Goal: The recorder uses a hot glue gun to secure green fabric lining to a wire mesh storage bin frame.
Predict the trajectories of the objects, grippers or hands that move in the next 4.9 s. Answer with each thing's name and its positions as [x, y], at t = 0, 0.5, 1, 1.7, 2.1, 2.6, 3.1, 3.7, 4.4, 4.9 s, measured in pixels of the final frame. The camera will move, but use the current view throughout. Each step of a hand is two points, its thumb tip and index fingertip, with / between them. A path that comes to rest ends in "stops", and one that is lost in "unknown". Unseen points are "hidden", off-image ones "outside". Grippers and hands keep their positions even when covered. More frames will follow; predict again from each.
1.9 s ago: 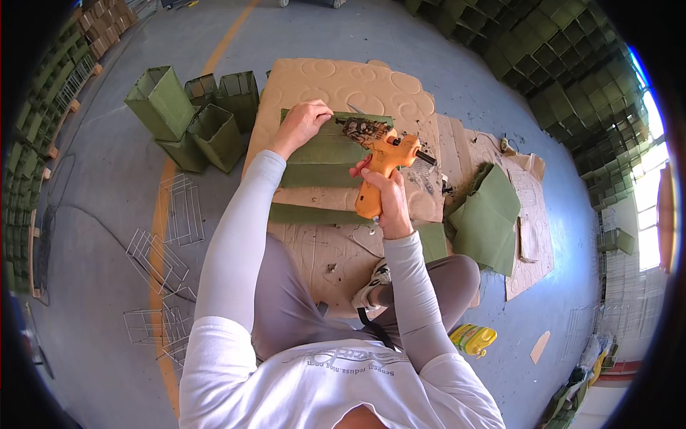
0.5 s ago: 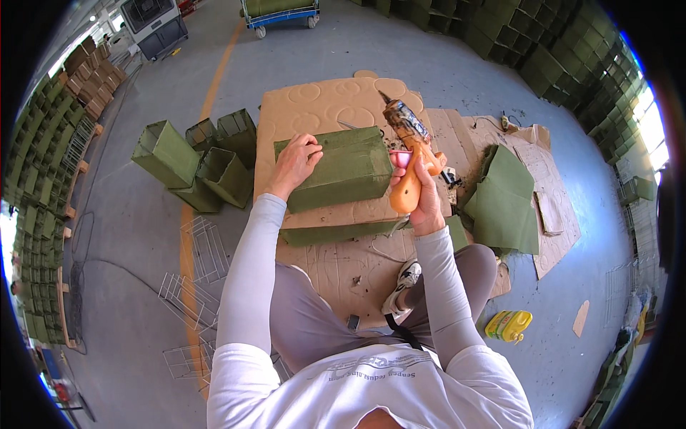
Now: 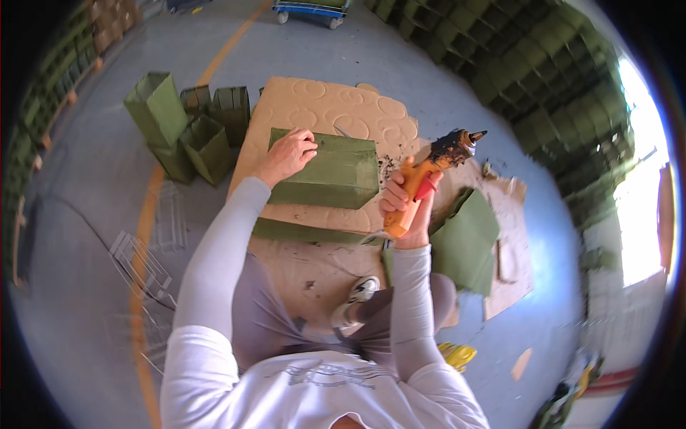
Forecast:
orange hot glue gun: [427, 174] [368, 133] [356, 133] stops
green fabric-covered wire bin: [325, 172] [313, 177] stops
right hand: [442, 172]/[403, 182] [388, 123]/[353, 141] [377, 121]/[343, 144] [374, 120]/[341, 145] [376, 128]/[341, 155] stops

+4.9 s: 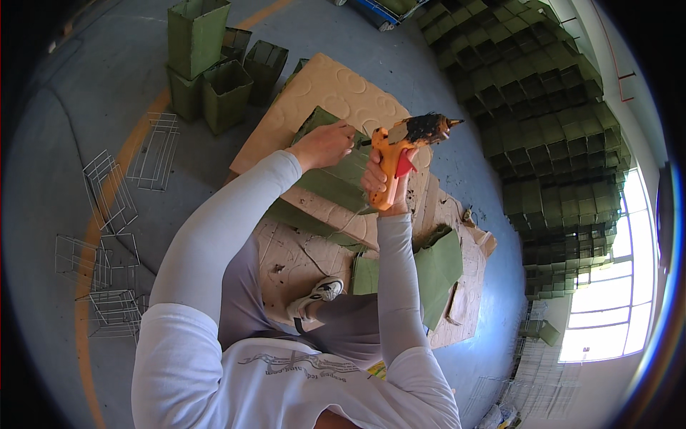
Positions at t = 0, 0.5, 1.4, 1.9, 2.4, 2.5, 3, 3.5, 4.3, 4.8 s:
orange hot glue gun: [396, 151] [397, 150] [399, 151] [399, 154] [399, 165] [416, 180] [407, 157] [446, 195] [403, 220] [403, 224]
green fabric-covered wire bin: [333, 169] [335, 169] [335, 170] [335, 171] [336, 171] [342, 171] [339, 175] [341, 168] [346, 173] [351, 177]
right hand: [420, 152]/[379, 160] [420, 150]/[377, 159] [421, 152]/[379, 161] [419, 153]/[379, 162] [422, 165]/[383, 174] [437, 181]/[399, 188] [425, 158]/[387, 161] [461, 196]/[424, 191] [410, 213]/[406, 215] [407, 204]/[420, 195]

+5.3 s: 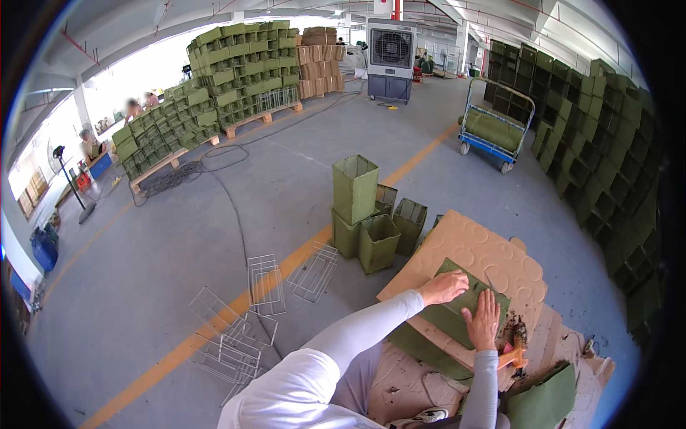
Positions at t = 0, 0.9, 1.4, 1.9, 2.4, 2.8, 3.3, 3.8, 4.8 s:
left hand: [463, 293]/[466, 290] [463, 293]/[468, 286] [466, 304]/[468, 279] [461, 303]/[464, 274] [462, 304]/[465, 278] [455, 297]/[459, 272] unknown

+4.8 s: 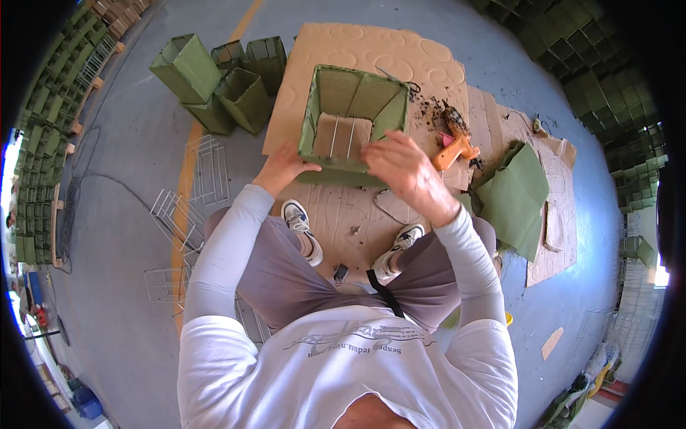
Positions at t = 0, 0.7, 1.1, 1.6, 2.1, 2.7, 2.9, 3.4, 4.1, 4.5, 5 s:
green fabric-covered wire bin: [353, 121] [338, 175] [356, 162] [364, 101] [358, 114] [366, 122] [364, 122] [363, 123] [363, 118] stops
left hand: [318, 168]/[312, 152] [283, 117]/[297, 111] [323, 145]/[315, 102] [283, 108]/[296, 102] [327, 144]/[315, 131] [343, 147]/[328, 133] [346, 148]/[327, 132] [345, 147]/[326, 131] [335, 142]/[310, 129] [351, 138]/[325, 122] [353, 135]/[327, 118]
right hand: [378, 173]/[375, 160] [366, 238]/[356, 222] [371, 226]/[365, 203] [375, 111]/[394, 114] [350, 84]/[357, 102] [361, 113]/[359, 109] [360, 114]/[358, 109] [353, 94]/[349, 110] [355, 89]/[350, 106] [351, 90]/[346, 105] [344, 94]/[338, 107]

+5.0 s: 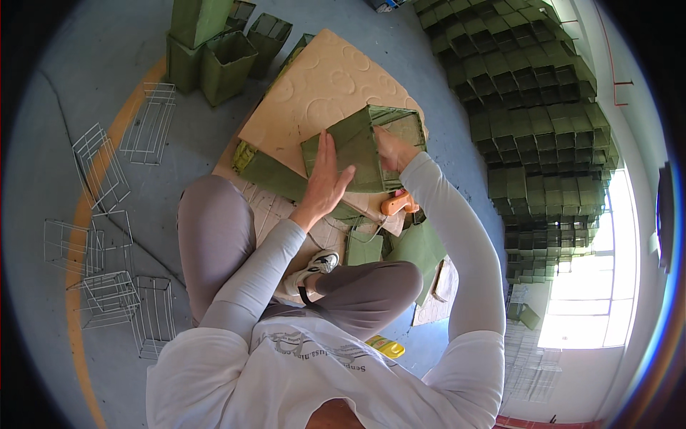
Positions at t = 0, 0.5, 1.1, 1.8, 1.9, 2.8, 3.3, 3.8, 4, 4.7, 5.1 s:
green fabric-covered wire bin: [363, 149] [357, 147] [350, 146] [346, 132] [341, 128] [364, 130] [354, 133] [335, 112] [338, 114] [334, 114] [334, 108]
left hand: [348, 162]/[324, 133] [332, 146]/[310, 123] [323, 128]/[311, 113] [351, 114]/[349, 107] [355, 111]/[350, 103] [346, 110]/[339, 91] [389, 133]/[371, 102] [396, 168]/[419, 139] [404, 167]/[419, 135] [405, 149]/[416, 127] [403, 143]/[413, 126]
right hand: [358, 123]/[341, 130] [353, 124]/[336, 130] [352, 121]/[340, 128] [421, 149]/[408, 154] [417, 146]/[406, 152] [422, 153]/[421, 155] [427, 178]/[412, 171] [361, 171]/[345, 166] [373, 170]/[363, 165] [412, 291]/[409, 288] [356, 278]/[355, 277]

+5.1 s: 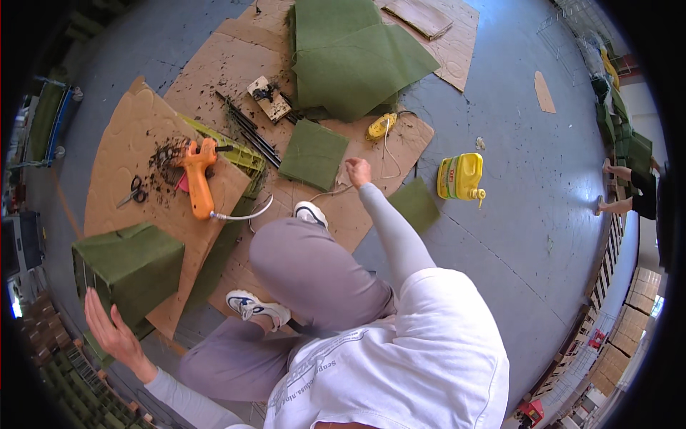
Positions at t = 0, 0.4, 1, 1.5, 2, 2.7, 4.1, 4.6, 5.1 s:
green fabric-covered wire bin: [126, 273] [135, 255] stops
green fabric square: [314, 154] [311, 156] [318, 153] [318, 162] [310, 144] [282, 160] [179, 221] [166, 306] [169, 350]
green fabric square: hidden hidden hidden hidden hidden [320, 179] [325, 153] [305, 168] hidden
left hand: [110, 300]/[93, 285] [113, 314]/[96, 304] [114, 304]/[98, 296] [110, 307]/[99, 294] [128, 345]/[114, 339] [271, 150]/[258, 139] [162, 261]/[164, 258] [161, 337]/[164, 331] [170, 379]/[163, 372]
right hand: [353, 160]/[353, 159] [332, 152]/[335, 148] [320, 152]/[323, 150] [304, 126]/[307, 124] [299, 102]/[291, 92] [281, 102]/[278, 83] [342, 133]/[344, 123] [292, 145]/[293, 150] [202, 176]/[223, 151]

